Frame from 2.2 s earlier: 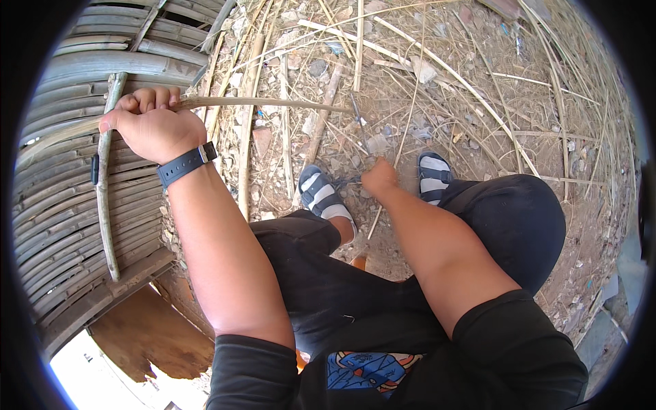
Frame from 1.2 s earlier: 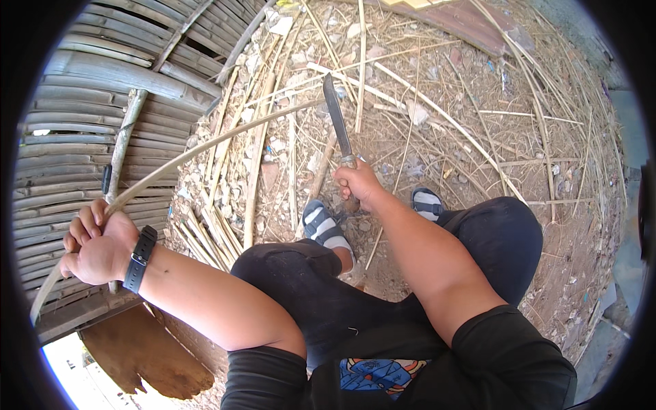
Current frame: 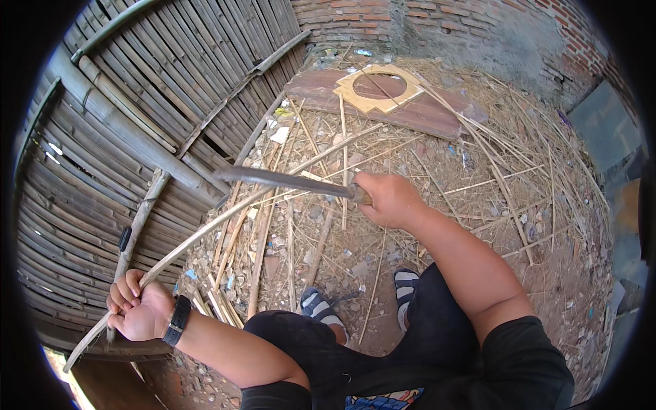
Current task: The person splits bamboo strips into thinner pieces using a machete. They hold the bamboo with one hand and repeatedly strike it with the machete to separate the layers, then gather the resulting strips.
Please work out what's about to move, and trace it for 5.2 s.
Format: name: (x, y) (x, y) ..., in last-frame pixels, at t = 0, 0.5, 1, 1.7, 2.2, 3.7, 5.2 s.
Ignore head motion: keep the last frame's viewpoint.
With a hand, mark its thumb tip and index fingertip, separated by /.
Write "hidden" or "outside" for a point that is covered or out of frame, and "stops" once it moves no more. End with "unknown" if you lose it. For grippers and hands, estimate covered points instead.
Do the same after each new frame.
machete: (308, 184) (291, 199) (282, 215) (368, 139) (365, 136) (319, 161) (347, 146)
long bamboo strip: (210, 225) (193, 241) (185, 250) (195, 242) (192, 238) (206, 215) (208, 220)
left hand: (102, 313)/(117, 307) (100, 331)/(116, 322) (100, 330)/(118, 318) (104, 371)/(117, 345) (102, 359)/(118, 334) (106, 283)/(118, 273) (98, 329)/(119, 314)
right hand: (366, 201)/(365, 183) (357, 203)/(351, 184) (354, 222)/(348, 203) (397, 178)/(398, 167) (394, 176)/(395, 165) (372, 197)/(369, 180) (391, 182)/(388, 168)

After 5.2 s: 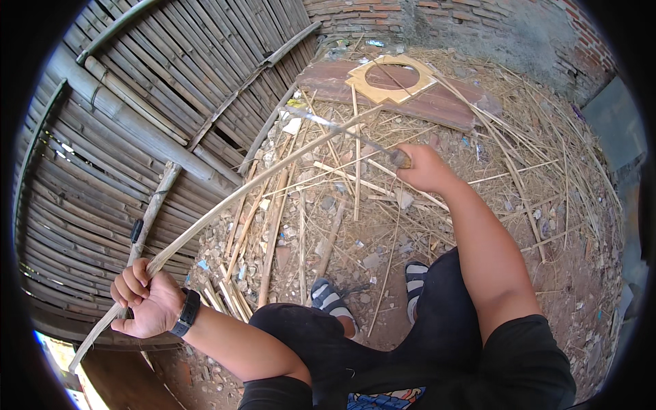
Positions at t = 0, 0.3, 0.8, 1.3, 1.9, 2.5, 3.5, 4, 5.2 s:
machete: (357, 136) (326, 155) (315, 178) (340, 151) (316, 170) (292, 240) (322, 231) (318, 235) (277, 236)
long bamboo strip: (215, 212) (203, 226) (205, 229) (228, 209) (225, 210) (225, 234) (231, 236) (232, 230) (222, 231)
left hand: (105, 319)/(125, 304) (106, 311)/(132, 294) (112, 303)/(149, 283) (199, 194)/(227, 214) (170, 190)/(172, 167) (123, 230)/(155, 220) (124, 230)/(154, 222) (124, 223)/(154, 217) (122, 232)/(156, 225)
right hand: (402, 173)/(399, 159) (383, 191)/(381, 177) (373, 210)/(366, 196) (381, 193)/(377, 178) (336, 224)/(341, 211) (317, 278)/(320, 267) (333, 272)/(336, 259) (326, 273)/(332, 262) (311, 279)/(312, 263)

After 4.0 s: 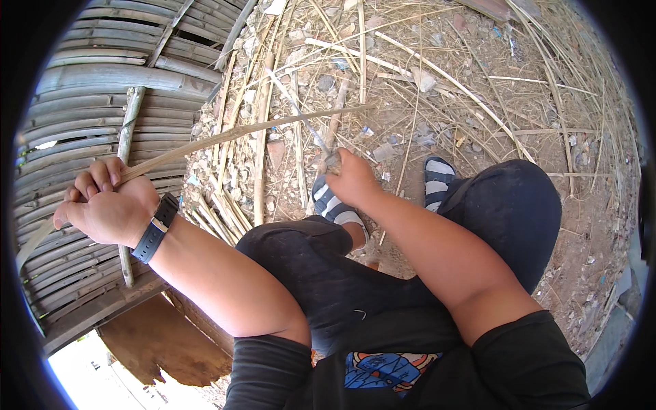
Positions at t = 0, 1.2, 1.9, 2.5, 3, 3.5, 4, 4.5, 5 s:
machete: (310, 127) (253, 138) (303, 126) (263, 131) (273, 121) (278, 125) (304, 124) (329, 116) (343, 124)
long bamboo strip: (179, 152) (164, 158) (170, 166) (179, 167) (180, 164) (181, 163) (179, 161) (182, 157) (186, 160)
left hand: (52, 217)/(76, 187) (55, 227)/(79, 197) (60, 233)/(86, 211) (61, 263)/(91, 233) (55, 260)/(89, 231) (57, 246)/(90, 225) (57, 228)/(92, 219) (53, 221)/(87, 216) (56, 212)/(85, 214)
right hand: (324, 177)/(331, 160) (304, 189)/(304, 165) (324, 174)/(325, 163) (306, 180)/(309, 164) (310, 177)/(314, 160) (312, 182)/(317, 165) (329, 174)/(334, 159) (350, 160)/(354, 149) (342, 166)/(345, 159)

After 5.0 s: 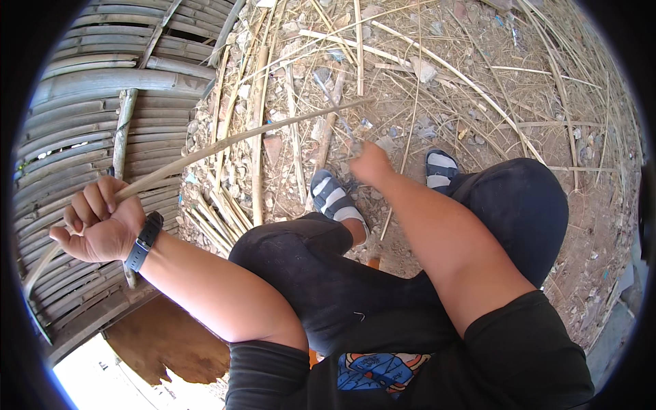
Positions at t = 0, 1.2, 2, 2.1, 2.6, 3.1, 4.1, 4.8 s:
machete: (340, 118) (303, 113) (286, 109) (271, 117) (268, 126) (282, 118) (362, 139) (362, 140)
left hand: (52, 231)/(80, 230) (56, 240)/(84, 202) (50, 244)/(76, 209) (47, 247)/(73, 217) (52, 245)/(76, 216) (51, 244)/(75, 214) (55, 245)/(77, 216) (57, 245)/(80, 218)
right hand: (340, 162)/(343, 153) (319, 157)/(324, 145) (317, 162)/(323, 147) (306, 167)/(310, 149) (314, 169)/(319, 151) (319, 168)/(325, 149) (360, 168)/(369, 160) (360, 167)/(368, 159)

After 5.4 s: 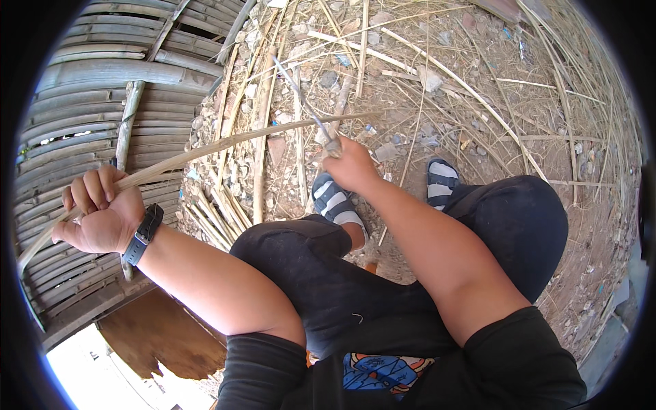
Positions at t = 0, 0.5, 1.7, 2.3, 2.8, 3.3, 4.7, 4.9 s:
machete: (311, 113) (258, 127) (262, 130) (275, 123) (263, 136) (235, 139) (389, 132) (378, 73)
long bamboo strip: (172, 162) (157, 169) (142, 177) (149, 172) (155, 169) (155, 164) (158, 166) (148, 164)
left hand: (49, 233)/(72, 205) (51, 255)/(77, 220) (55, 271)/(80, 214) unknown
right hand: (331, 162)/(338, 151) (319, 164)/(315, 145) (332, 185)/(336, 149) (325, 180)/(331, 163) (320, 189)/(322, 166) (291, 188)/(293, 166) (370, 156)/(373, 157) (355, 103)/(358, 105)

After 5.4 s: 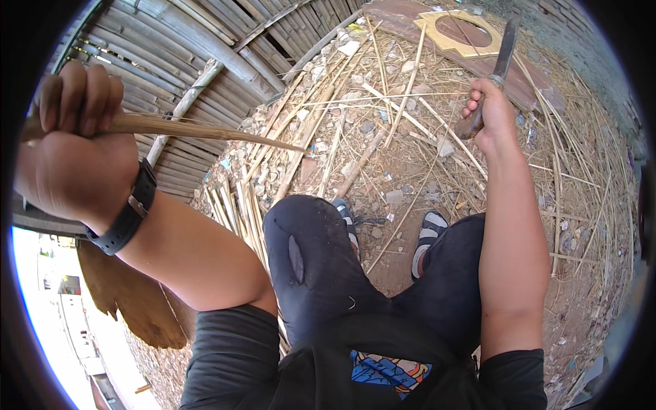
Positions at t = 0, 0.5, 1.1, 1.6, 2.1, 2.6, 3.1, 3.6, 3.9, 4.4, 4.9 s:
machete: (498, 76) (508, 83) (490, 64) (511, 187) (500, 206) (500, 207) (522, 218) (555, 199) (546, 169) (561, 172) (444, 59)
long bamboo strip: (138, 124) (179, 226) (257, 267) hidden hidden hidden hidden hidden hidden hidden hidden
pale flat bamboo strip: (456, 137) (456, 137) (456, 137) (456, 137) (487, 157) (489, 158) (504, 157) (517, 116) (455, 98) (328, 70) (287, 107)
right hand: (470, 83)/(475, 87) (484, 83)/(488, 88) (472, 65)/(475, 71) (511, 216)/(518, 212) (503, 230)/(508, 221) (500, 236)/(507, 231) (521, 255)/(527, 248) (556, 252)/(561, 239) (558, 228)/(560, 213) (564, 222)/(570, 208) (445, 93)/(450, 110)

